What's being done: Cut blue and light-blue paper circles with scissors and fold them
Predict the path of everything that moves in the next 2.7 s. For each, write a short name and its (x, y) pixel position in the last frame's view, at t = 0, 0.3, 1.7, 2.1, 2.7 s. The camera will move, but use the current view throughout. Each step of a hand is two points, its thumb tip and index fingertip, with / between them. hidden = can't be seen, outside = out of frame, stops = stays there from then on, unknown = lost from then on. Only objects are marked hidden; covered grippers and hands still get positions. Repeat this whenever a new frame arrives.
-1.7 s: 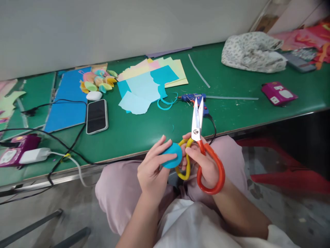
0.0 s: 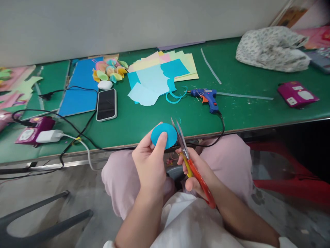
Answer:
right hand: (190, 190)/(175, 154) (191, 189)/(175, 154) (189, 189)/(178, 165) (190, 186)/(178, 165) (184, 192)/(173, 156)

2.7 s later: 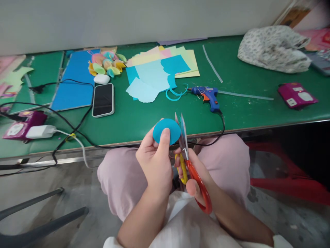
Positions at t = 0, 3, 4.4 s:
left hand: (167, 130)/(164, 126) (168, 128)/(162, 120) (166, 129)/(159, 118)
right hand: (185, 193)/(173, 155) (177, 181)/(175, 155) unknown

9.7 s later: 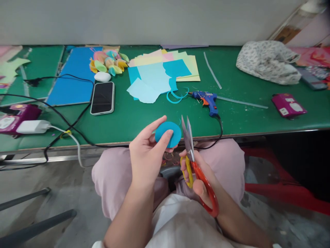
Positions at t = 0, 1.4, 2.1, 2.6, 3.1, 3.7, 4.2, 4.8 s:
blue paper circle: (168, 134) (181, 150) (178, 150) (171, 148) (165, 145) stops
scissors with red and yellow handles: hidden (210, 142) (206, 143) (202, 148) (194, 156) (186, 164) stops
left hand: (171, 130)/(163, 117) (186, 153)/(176, 131) (182, 147)/(180, 145) (175, 145)/(174, 146) (169, 141)/(166, 145) (168, 141)/(166, 142) (168, 141)/(166, 142) (169, 140)/(166, 140)

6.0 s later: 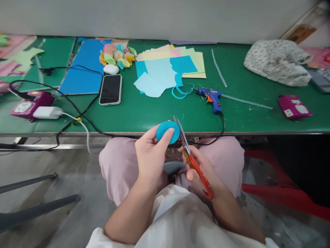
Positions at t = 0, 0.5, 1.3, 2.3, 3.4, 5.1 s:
blue paper circle: (168, 132) (168, 132) (168, 133) (167, 131) (160, 102) (161, 103)
scissors with red and yellow handles: (189, 153) (189, 153) (188, 153) (190, 149) (238, 111) (244, 111)
left hand: (172, 130)/(169, 127) (172, 130)/(168, 126) (172, 130)/(169, 127) (172, 127)/(168, 122) (164, 100)/(164, 95) (162, 97)/(159, 93)
right hand: (188, 178)/(178, 151) (181, 167)/(177, 151) (183, 175)/(177, 151) (187, 163)/(181, 149) (239, 111)/(240, 102) unknown

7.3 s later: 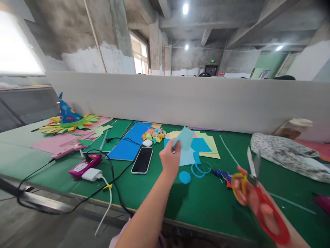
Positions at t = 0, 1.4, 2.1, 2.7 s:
scissors with red and yellow handles: (254, 189) (179, 159) stops
light-blue paper sheet: (183, 140) (161, 143) (164, 144) (161, 142)
left hand: (178, 142)/(177, 141) (170, 143)/(165, 144) (174, 145)/(169, 146) (171, 143)/(163, 142)
right hand: (265, 196)/(234, 171) (176, 163)/(172, 150) (181, 159)/(174, 151) (181, 160)/(174, 158)

